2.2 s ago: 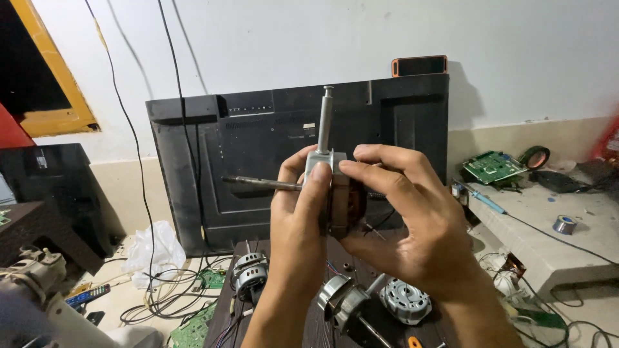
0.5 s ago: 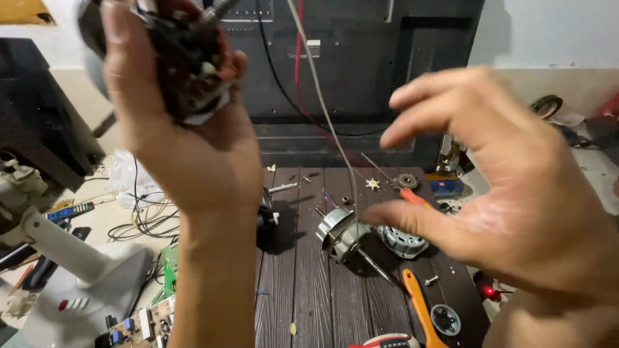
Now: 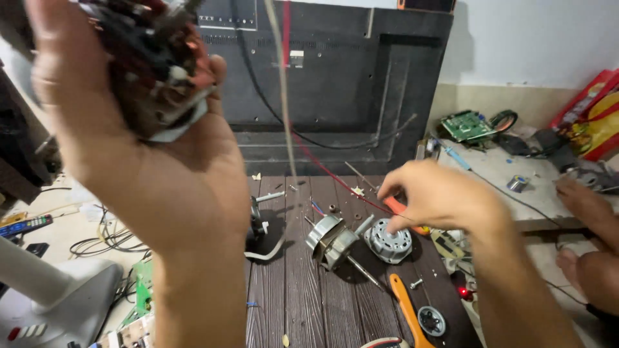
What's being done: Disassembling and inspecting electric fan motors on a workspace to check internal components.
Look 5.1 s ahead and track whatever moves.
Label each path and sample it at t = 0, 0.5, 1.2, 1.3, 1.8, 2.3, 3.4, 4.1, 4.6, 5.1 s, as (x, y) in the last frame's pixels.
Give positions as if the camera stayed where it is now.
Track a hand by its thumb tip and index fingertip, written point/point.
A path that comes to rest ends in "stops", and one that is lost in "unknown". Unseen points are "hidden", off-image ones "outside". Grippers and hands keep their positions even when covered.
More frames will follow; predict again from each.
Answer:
fan motor with long shaft and loose wires: (131, 63) (145, 57) (264, 66) (286, 70) (310, 117) (277, 91) (253, 91) (268, 87) (269, 92) (273, 80)
round silver motor end cover: (389, 242) (396, 235) (606, 141) (516, 182) (440, 125) (358, 248) (328, 296) stops
left hand: (68, 48)/outside (116, 31)/(172, 5) (318, 79)/outside (339, 87)/outside (354, 125)/(309, 83) (289, 70)/(297, 74) (253, 74)/(251, 58) (272, 66)/(286, 65) (248, 58)/(272, 46) (304, 66)/(282, 55)
right hand: (396, 235)/(388, 198) (403, 259)/(388, 218) outside/(526, 54) (614, 131)/(449, 91) (488, 113)/(434, 62) (365, 271)/(333, 236) (360, 219)/(352, 213) (355, 216)/(354, 215) (383, 208)/(381, 210) (470, 137)/(474, 128)

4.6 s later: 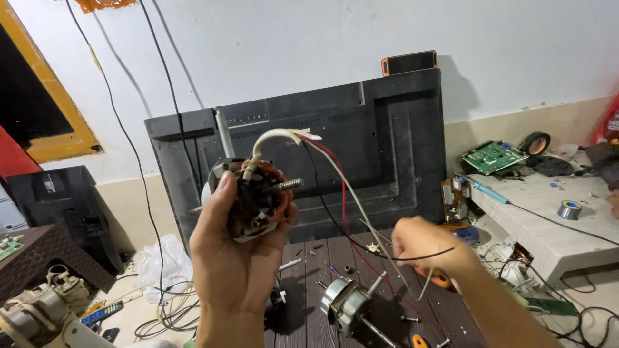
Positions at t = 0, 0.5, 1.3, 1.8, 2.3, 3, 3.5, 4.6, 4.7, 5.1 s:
fan motor with long shaft and loose wires: (247, 200) (248, 191) (287, 195) (288, 195) (306, 198) (238, 197) (231, 198) (273, 196) (270, 196) (265, 196)
small dark shaft washer: hidden (400, 209) (351, 185) (351, 185) (346, 202) hidden hidden hidden hidden hidden
small round metal bushing: (348, 269) (348, 269) (348, 269) (348, 269) (348, 269) (348, 269) hidden (343, 186) (340, 185) (333, 187)
left hand: (224, 185)/(247, 165) (265, 180)/(257, 168) (301, 186)/(298, 172) (304, 188)/(300, 171) (330, 198)/(301, 163) (248, 184)/(257, 172) (243, 185)/(244, 171) (291, 190)/(270, 164) (286, 190)/(276, 165) (274, 188)/(284, 176)
right hand: (407, 259)/(405, 263) (413, 209)/(415, 200) (357, 199)/(354, 179) (361, 200)/(354, 180) (352, 217)/(350, 189) (339, 248)/(332, 243) (338, 254)/(335, 250) (349, 197)/(349, 172) (345, 200)/(346, 172) (341, 205)/(338, 180)

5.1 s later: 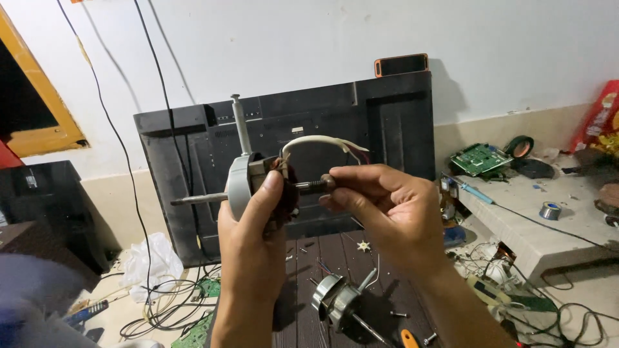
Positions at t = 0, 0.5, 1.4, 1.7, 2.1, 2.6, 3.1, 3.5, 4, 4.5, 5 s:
fan motor with long shaft and loose wires: (259, 190) (278, 187) (157, 207) (143, 214) (147, 214) (191, 219) (180, 213) (218, 195) (191, 198) (181, 214) (176, 216)
small round metal bushing: (328, 182) (313, 191) (195, 185) (184, 187) (191, 187) (206, 185) (220, 182) hidden hidden hidden hidden
round metal bearing retainer cup: hidden hidden hidden hidden hidden outside outside (352, 311) outside hidden hidden
dark star-shaped spring clip: hidden hidden hidden hidden hidden hidden outside (352, 311) outside hidden hidden
left hand: (268, 183)/(278, 171) (292, 192)/(280, 155) (150, 201)/(185, 177) (141, 200)/(170, 180) (148, 201)/(178, 189) (162, 204)/(186, 177) (180, 202)/(213, 183) (221, 180)/(228, 166) (195, 192)/(205, 166) (174, 205)/(175, 184) (161, 217)/(168, 181)
right hand: (336, 200)/(333, 175) (319, 208)/(318, 185) outside outside/(337, 347) outside outside outside (366, 338)/(342, 294) outside outside outside

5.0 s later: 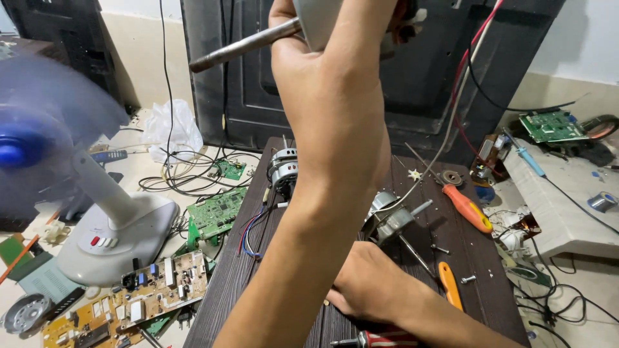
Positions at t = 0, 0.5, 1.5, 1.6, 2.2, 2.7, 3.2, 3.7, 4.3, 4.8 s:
fan motor with long shaft and loose wires: (353, 19) (362, 27) (368, 23) (365, 24) (370, 21) (373, 14) (366, 7) outside (389, 1) outside
round metal bearing retainer cup: hidden hidden hidden hidden hidden hidden hidden (370, 219) (323, 281) hidden
right hand: (321, 293)/(316, 276) (332, 302)/(316, 269) (333, 299)/(321, 271) (333, 300)/(321, 272) (336, 304)/(321, 277) (322, 292)/(313, 273) (318, 280)/(317, 265) (380, 246)/(362, 206) (329, 293)/(307, 264) (323, 276)/(317, 262)

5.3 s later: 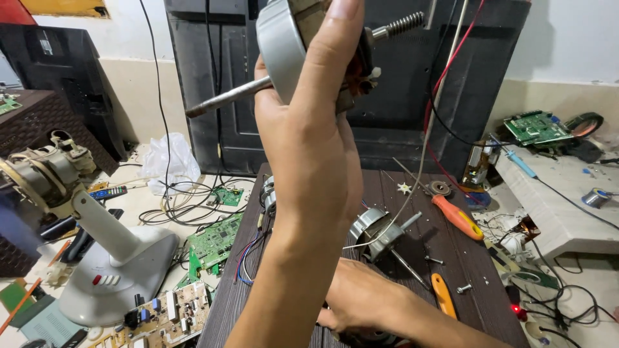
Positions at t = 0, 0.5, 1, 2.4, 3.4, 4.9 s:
fan motor with long shaft and loose wires: (313, 53) (315, 54) (312, 53) (320, 50) (383, 73) (397, 80)
small round metal bushing: (368, 38) hidden hidden hidden hidden (427, 76)
dark star-shaped spring clip: hidden hidden hidden (348, 270) (458, 83) (426, 78)
left hand: (341, 28)/(338, 6) (339, 33)/(331, 11) (338, 36)/(326, 11) (348, 24)/(339, 5) (427, 61)/(372, 35) (406, 49)/(431, 53)
right hand: (312, 306)/(304, 291) (314, 308)/(304, 292) (325, 304)/(312, 288) (339, 291)/(336, 287) (480, 85)/(462, 76) (441, 101)/(433, 68)

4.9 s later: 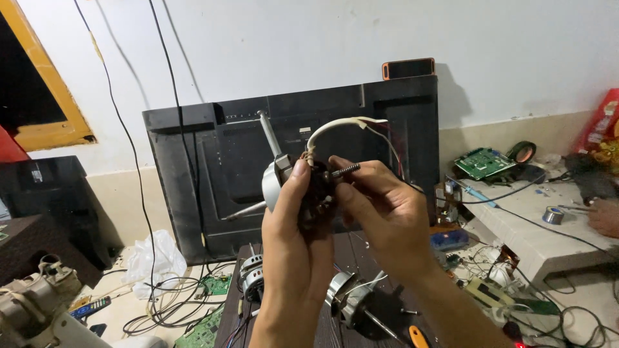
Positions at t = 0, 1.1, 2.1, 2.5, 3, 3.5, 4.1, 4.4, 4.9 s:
fan motor with long shaft and loose wires: (300, 189) (261, 191) (293, 189) (301, 192) (308, 192) (311, 194) (313, 188) (312, 186) (310, 183)
round metal bearing retainer cup: hidden hidden (361, 170) (354, 170) (357, 177) (348, 184) stops
left hand: (298, 170)/(321, 164) (257, 171)/(278, 161) (291, 170)/(308, 165) (307, 173)/(321, 168) (317, 174)/(330, 168) (321, 176)/(334, 173) (345, 196)/(340, 172) (339, 194)/(333, 170) (345, 204)/(317, 147)
right hand: (341, 194)/(332, 169) outside (355, 194)/(368, 151) (353, 195)/(359, 155) (356, 206)/(365, 164) (354, 213)/(355, 175) (357, 213)/(357, 178) (354, 210)/(356, 174) (355, 209)/(363, 175)

